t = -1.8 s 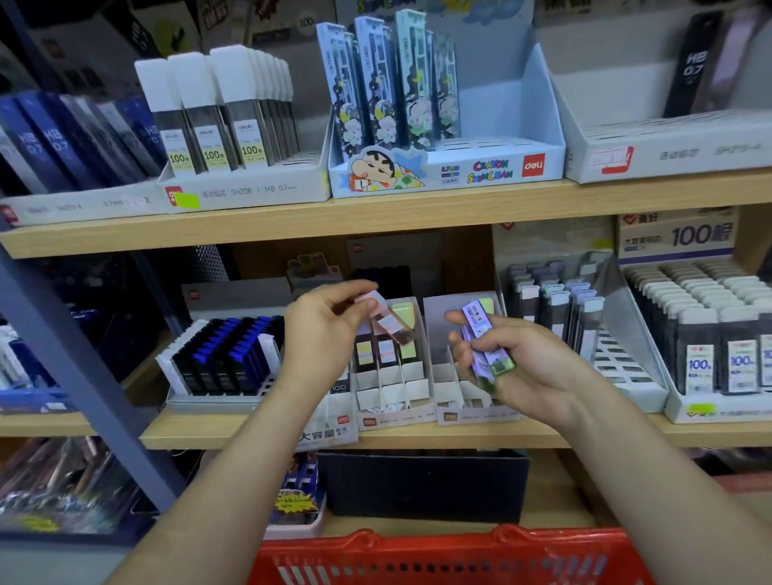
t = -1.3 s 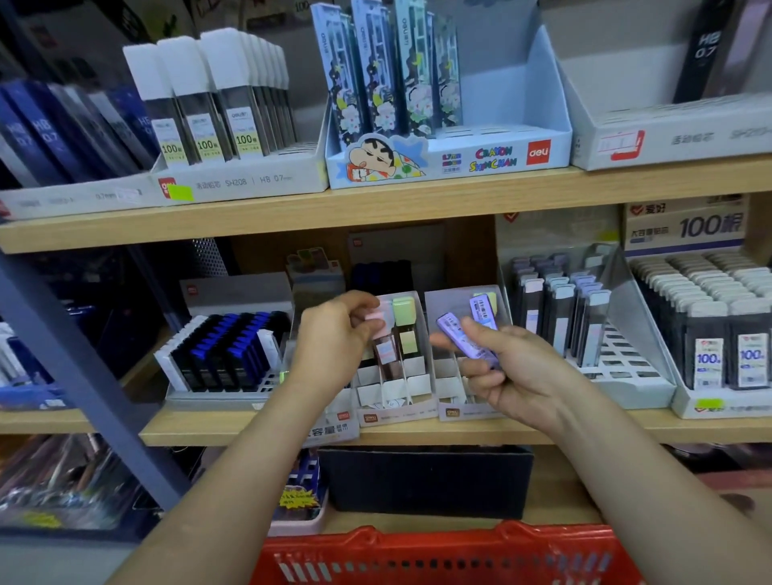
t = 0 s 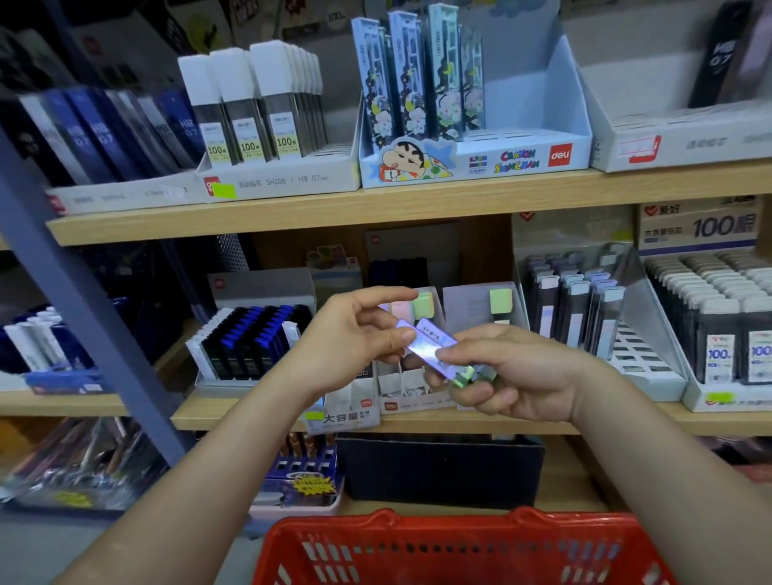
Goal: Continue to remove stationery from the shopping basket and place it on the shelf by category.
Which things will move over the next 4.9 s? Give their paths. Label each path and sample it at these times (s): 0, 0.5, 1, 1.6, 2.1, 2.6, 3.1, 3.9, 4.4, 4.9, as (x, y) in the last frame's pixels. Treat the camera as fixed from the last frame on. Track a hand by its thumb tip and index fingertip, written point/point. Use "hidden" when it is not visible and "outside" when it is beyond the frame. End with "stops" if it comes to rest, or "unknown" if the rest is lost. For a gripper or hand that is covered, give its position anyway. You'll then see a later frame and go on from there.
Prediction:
purple-labelled lead case with green cap: (432, 349) (390, 319) (325, 364) (366, 353) (347, 371) (337, 369) (320, 389) (308, 390) stops
purple-labelled lead case with green cap: (443, 337) (393, 367) (339, 399) (294, 360) (304, 385) (311, 384) (303, 390) hidden hidden hidden
left hand: (410, 335)/(419, 299) (355, 334)/(357, 327) (325, 387)/(349, 326) (294, 341)/(285, 322) (315, 374)/(306, 355) (310, 366)/(317, 354) (302, 361)/(313, 357) (305, 354)/(315, 345) outside outside
right hand: (435, 359)/(415, 368) (406, 317)/(394, 305) (300, 368)/(313, 363) (374, 335)/(366, 317) (353, 349)/(347, 333) (345, 347)/(336, 326) (315, 372)/(311, 358) (386, 378)/(373, 383) outside outside

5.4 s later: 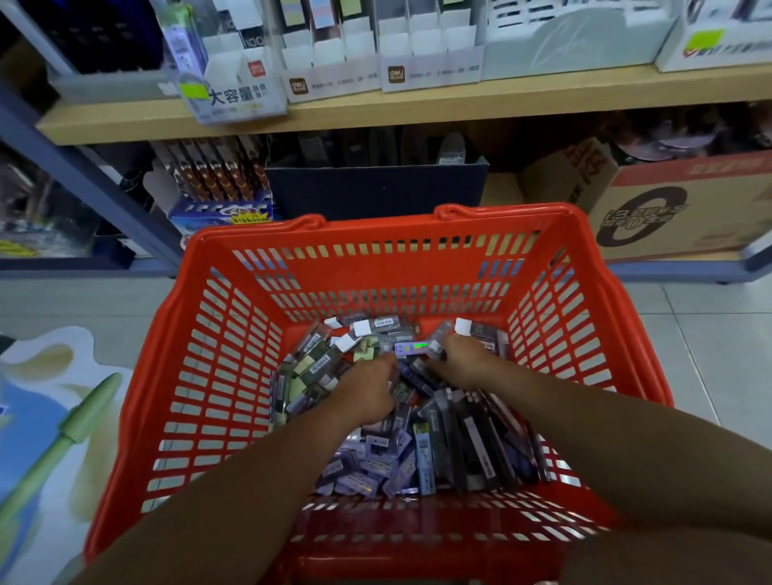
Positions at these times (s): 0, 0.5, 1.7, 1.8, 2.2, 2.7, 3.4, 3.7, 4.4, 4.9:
long dark lead case with pale pink label: hidden (444, 309) outside outside outside hidden outside outside outside outside
pink-capped lead case: hidden (414, 339) (251, 160) (248, 117) outside outside outside outside outside outside
white HB 0.7 lead case: hidden (458, 323) (395, 73) (389, 43) outside outside (647, 43) (661, 6) outside outside
white HB 0.7 lead case: hidden hidden (419, 72) (415, 40) outside outside hidden hidden hidden hidden
left hand: (395, 398)/(393, 369) (452, 339)/(430, 335) (344, 92)/(369, 136) (330, 59)/(350, 103) outside outside outside outside outside outside
right hand: (425, 358)/(443, 362) (434, 282)/(436, 298) (317, 44)/(330, 43) (309, 25)/(325, 25) outside outside outside outside outside outside

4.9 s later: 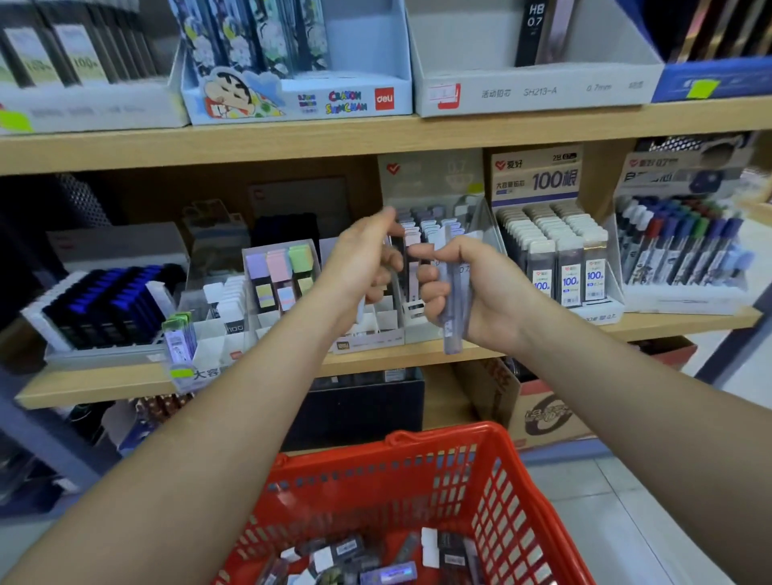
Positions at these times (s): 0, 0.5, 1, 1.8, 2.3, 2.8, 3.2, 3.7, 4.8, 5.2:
pink-capped lead case: (362, 304) (372, 275) (380, 272) (337, 255) (255, 243) (279, 284) (282, 291) stops
white HB 0.7 lead case: (450, 302) (416, 306) (442, 268) (398, 303) (400, 305) (360, 313) (348, 292) (339, 278) (369, 92) outside
white HB 0.7 lead case: hidden (436, 305) (456, 271) (418, 305) (415, 300) (403, 302) (393, 303) (381, 305) (478, 143) outside
white HB 0.7 lead case: hidden hidden hidden hidden hidden hidden hidden hidden (498, 131) outside
left hand: (388, 209)/(402, 232) (347, 208)/(391, 221) (387, 287)/(385, 258) (322, 249)/(332, 215) (241, 221)/(237, 203) (270, 265)/(269, 251) (277, 276)/(274, 252) (279, 247)/(280, 235) (332, 37)/(344, 27) outside
right hand: (423, 260)/(408, 253) (366, 304)/(372, 294) (390, 254)/(392, 250) (353, 295)/(344, 295) (384, 291)/(364, 277) (339, 289)/(329, 286) (336, 281)/(324, 281) (337, 271)/(327, 278) (413, 130)/(388, 128) outside

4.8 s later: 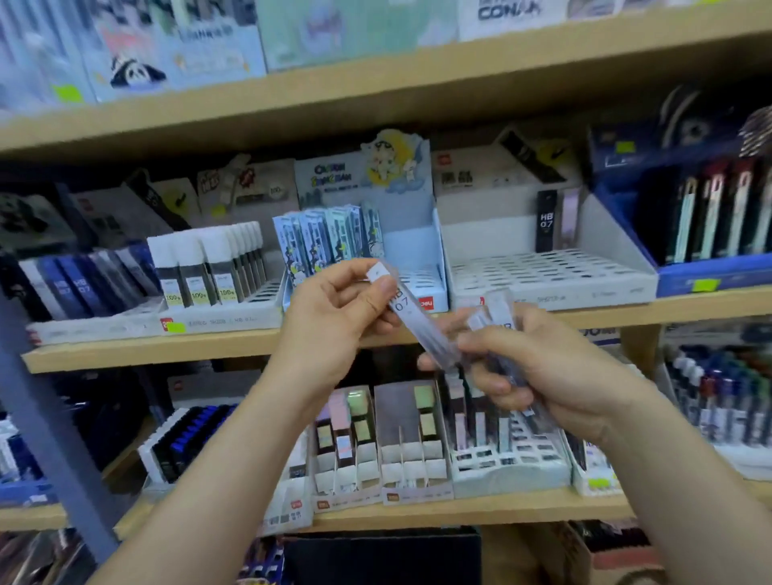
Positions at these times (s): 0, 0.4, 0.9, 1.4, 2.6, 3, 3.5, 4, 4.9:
white HB 0.7 lead case: (414, 316) (449, 207) (457, 223) (456, 228) (482, 200) (482, 200) (482, 200) hidden hidden
white HB 0.7 lead case: (501, 352) (571, 231) (539, 216) (530, 223) (490, 266) (448, 201) (455, 218) (457, 225) hidden
white HB 0.7 lead case: (516, 344) (597, 224) (576, 216) (561, 226) (561, 315) (592, 278) (600, 272) (588, 252) (541, 240)
left hand: (388, 283)/(396, 278) (429, 181)/(437, 178) (460, 198)/(458, 180) (453, 190)/(454, 189) (483, 230)/(482, 201) (436, 172)/(436, 146) (458, 192)/(463, 172) (462, 195)/(459, 179) (529, 202)/(537, 180)
right hand: (448, 344)/(429, 337) (554, 201)/(523, 193) (537, 185)/(520, 180) (525, 192)/(504, 202) (504, 278)/(477, 288) (606, 227)/(559, 202) (598, 241)/(555, 224) (586, 250)/(550, 235) (558, 245)/(543, 236)

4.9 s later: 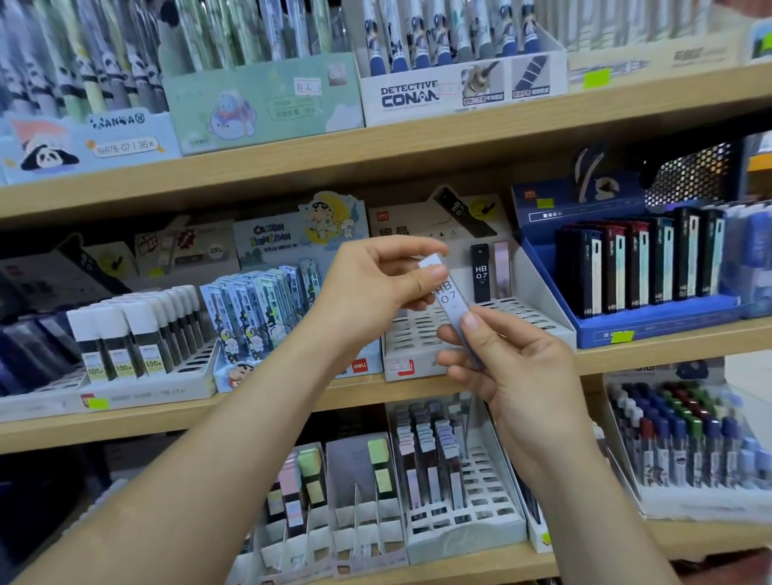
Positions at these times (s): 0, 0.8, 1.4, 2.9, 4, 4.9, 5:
white HB 0.7 lead case: (454, 309) (395, 284) (396, 291) hidden hidden hidden hidden
left hand: (441, 272)/(447, 251) (393, 252)/(401, 235) (387, 258)/(398, 249) outside outside outside outside
right hand: (467, 316)/(456, 305) (458, 343)/(446, 334) (442, 358)/(438, 332) outside outside outside outside

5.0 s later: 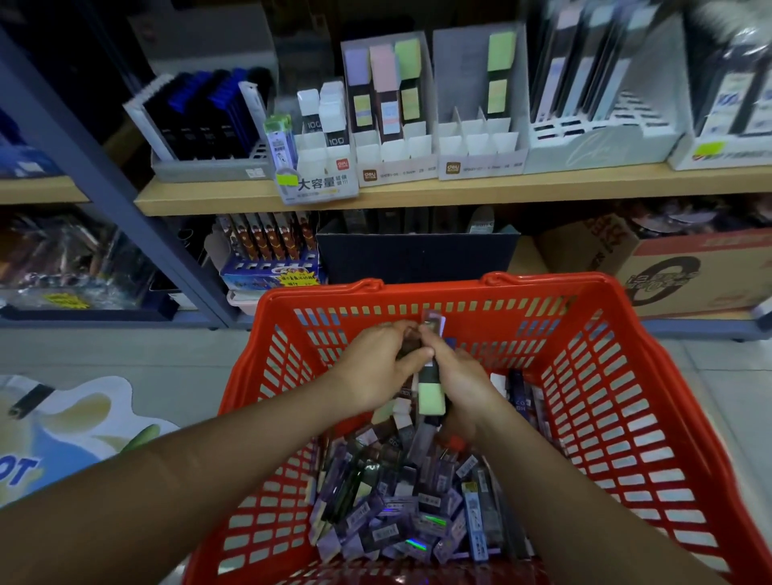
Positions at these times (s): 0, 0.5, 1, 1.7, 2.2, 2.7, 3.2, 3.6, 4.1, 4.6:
green-capped lead case: hidden (418, 310) (400, 277) (392, 164) (405, 98) outside (414, 62) (411, 80) (425, 65) (425, 65)
pink-capped lead case: hidden (397, 329) (417, 258) (444, 54) (454, 80) (498, 56) (515, 50) (498, 66) (472, 67) (427, 69)
bunch of assorted lead cases: (431, 386) (428, 369) (444, 330) (490, 127) (488, 157) (525, 124) (546, 108) (527, 116) (510, 119) (508, 120)
left hand: (432, 345)/(427, 331) (402, 231)/(422, 275) (406, 207)/(404, 225) (405, 152)/(420, 70) (415, 70)/(394, 2) outside (417, 42)/(418, 4) (404, 46)/(410, 33) outside (393, 38)/(381, 18)
right hand: (419, 326)/(406, 349) (423, 283)/(384, 303) (406, 270)/(388, 276) (411, 82)/(416, 82) (433, 94)/(424, 115) (475, 65)/(478, 81) (495, 57)/(494, 69) (482, 70)/(474, 80) (456, 70)/(454, 74) (451, 81)/(445, 85)

